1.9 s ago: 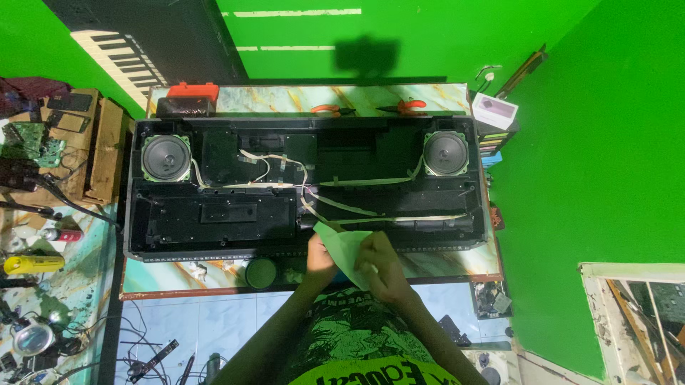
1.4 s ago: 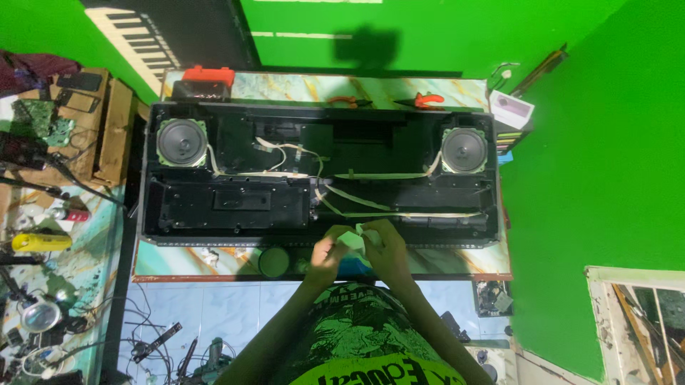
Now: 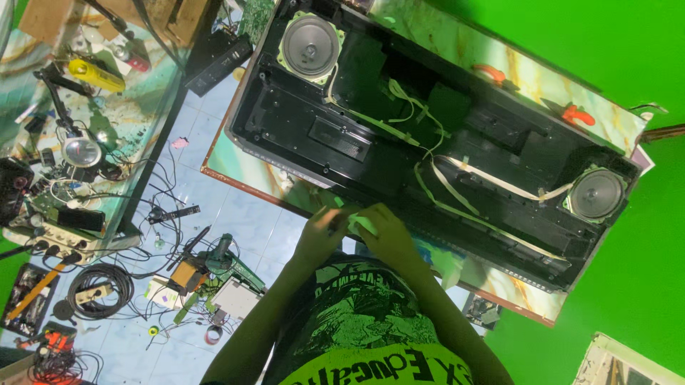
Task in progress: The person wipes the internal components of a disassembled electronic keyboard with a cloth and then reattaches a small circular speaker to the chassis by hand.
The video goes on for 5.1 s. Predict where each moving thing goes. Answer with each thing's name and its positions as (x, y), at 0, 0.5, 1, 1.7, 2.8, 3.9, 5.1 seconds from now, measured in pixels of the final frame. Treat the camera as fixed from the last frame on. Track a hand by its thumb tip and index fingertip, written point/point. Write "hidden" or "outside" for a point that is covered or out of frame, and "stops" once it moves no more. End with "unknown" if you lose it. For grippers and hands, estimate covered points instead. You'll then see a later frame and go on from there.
white wiping cloth: (359, 222) (354, 218) (353, 218) (374, 209) (440, 240) (500, 254) (506, 161)
left hand: (347, 225)/(345, 214) (344, 219)/(343, 213) (345, 219)/(344, 211) (366, 210)/(368, 200) (426, 243)/(430, 227) (499, 248)/(493, 240) (494, 155)/(496, 148)
right hand: (359, 229)/(361, 217) (353, 224)/(357, 214) (350, 226)/(354, 213) (368, 207)/(372, 200) (438, 248)/(441, 234) (515, 256)/(515, 257) (501, 176)/(507, 168)

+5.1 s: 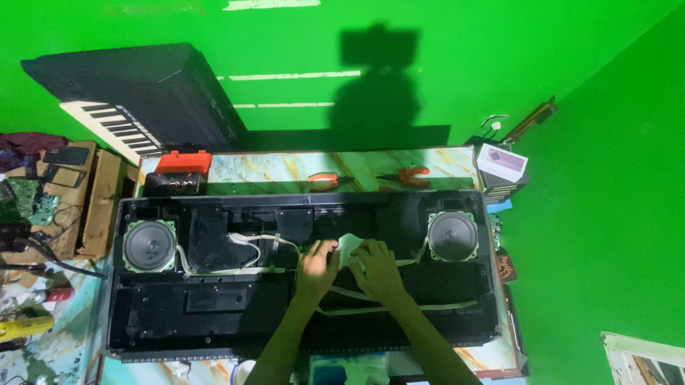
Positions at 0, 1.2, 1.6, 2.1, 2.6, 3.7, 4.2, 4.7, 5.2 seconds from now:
white wiping cloth: (349, 249) (342, 253) (362, 254) (337, 252) (367, 252) (358, 252) stops
left hand: (336, 250)/(335, 243) (320, 253)/(319, 243) stops
right hand: (352, 264)/(353, 254) (322, 284)/(334, 251) (345, 284)/(355, 252) (315, 286)/(326, 250) (345, 284)/(359, 249) (335, 287)/(350, 250) (329, 285)/(341, 250) (322, 283)/(340, 246) (333, 284)/(345, 250)

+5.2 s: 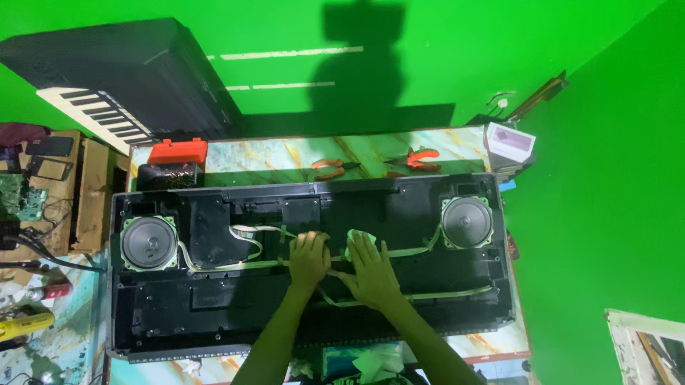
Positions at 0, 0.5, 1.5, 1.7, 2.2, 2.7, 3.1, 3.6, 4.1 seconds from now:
white wiping cloth: (361, 242) (342, 232) (319, 224) (318, 221) (313, 206) (315, 209) (313, 205) (321, 224) (321, 224)
left hand: (325, 247)/(326, 236) (306, 231)/(305, 225) (304, 228)/(302, 220) (303, 227)/(300, 219) (302, 227)/(299, 219) (303, 228)/(299, 219) (302, 229)/(299, 218) (301, 228)/(298, 218) (309, 234)/(307, 225)
right hand: (339, 276)/(351, 240) (318, 260)/(320, 226) (315, 252)/(312, 226) (311, 255)/(310, 224) (312, 236)/(305, 206) (310, 241)/(308, 213) (308, 233)/(304, 207) (315, 251)/(307, 226) (315, 253)/(311, 230)

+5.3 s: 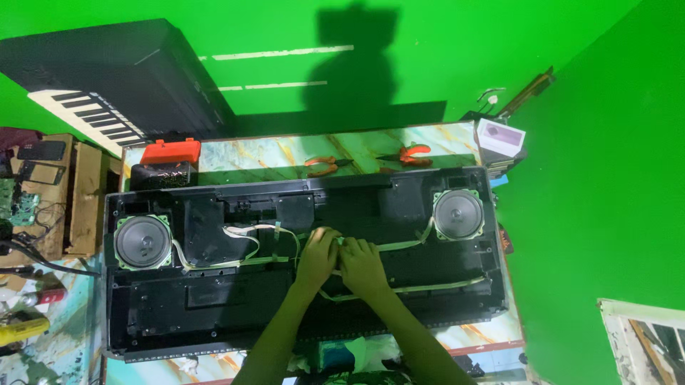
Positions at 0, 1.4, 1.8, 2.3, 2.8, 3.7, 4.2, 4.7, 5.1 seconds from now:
white wiping cloth: (340, 243) (398, 236) (390, 236) (397, 231) (400, 220) (399, 205) (399, 212) (399, 209) (399, 202)
left hand: (336, 243)/(338, 234) (369, 244)/(369, 234) (368, 242)/(369, 233) (369, 240)/(370, 229) (382, 224)/(382, 214) (379, 212)/(381, 204) (378, 210)/(378, 200) stops
right hand: (342, 262)/(341, 247) (379, 263)/(387, 234) (375, 266)/(376, 238) (376, 262)/(387, 233) (385, 249)/(394, 221) (384, 233)/(393, 203) (390, 230)/(391, 202) (399, 229)/(397, 216) (393, 223)/(389, 204)

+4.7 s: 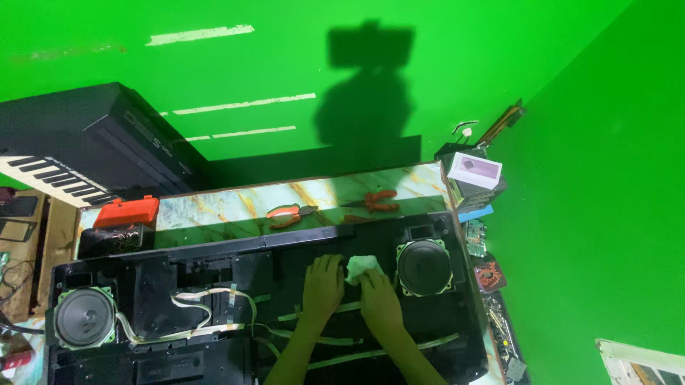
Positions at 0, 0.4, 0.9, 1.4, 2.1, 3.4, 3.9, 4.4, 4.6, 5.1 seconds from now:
white wiping cloth: (363, 268) (362, 261) (366, 261) (365, 260) (364, 257) (363, 252) (363, 252) (369, 253) (371, 243) (374, 239)
left hand: (341, 270)/(341, 257) (341, 270)/(340, 257) (341, 270)/(343, 257) (340, 272)/(340, 256) (342, 271)/(343, 255) (344, 265)/(343, 249) (345, 263)/(343, 247) (345, 265)/(347, 249) (343, 265)/(345, 248) (345, 263)/(351, 243)
right hand: (363, 291)/(360, 276) (357, 284)/(352, 264) (351, 295)/(354, 261) (357, 292)/(355, 272) (354, 298)/(355, 267) (352, 280)/(350, 255) (349, 287)/(349, 258) (347, 286)/(355, 252) (351, 274)/(364, 242) (356, 270)/(367, 241)

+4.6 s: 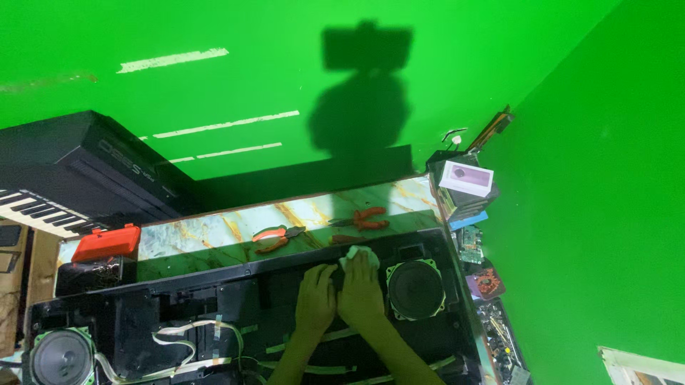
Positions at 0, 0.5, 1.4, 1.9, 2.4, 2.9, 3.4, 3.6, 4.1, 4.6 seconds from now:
white wiping cloth: (360, 258) (363, 254) (363, 256) (365, 278) (368, 293) (370, 303) (353, 310) (367, 308) (348, 313) (351, 311)
left hand: (331, 283)/(333, 265) (333, 281)/(339, 260) (334, 279)/(338, 265) (340, 296)/(344, 282) (343, 311)/(346, 296) (342, 308)/(344, 297) (337, 308)/(340, 298) (342, 315)/(344, 303) (333, 314)/(337, 304) (332, 313)/(335, 304)
right hand: (340, 291)/(353, 258) (345, 286)/(356, 256) (345, 291)/(360, 257) (347, 310)/(355, 278) (350, 328)/(363, 296) (355, 337)/(366, 305) (344, 350)/(345, 317) (357, 347)/(365, 313) (340, 355)/(341, 321) (339, 352)/(343, 316)

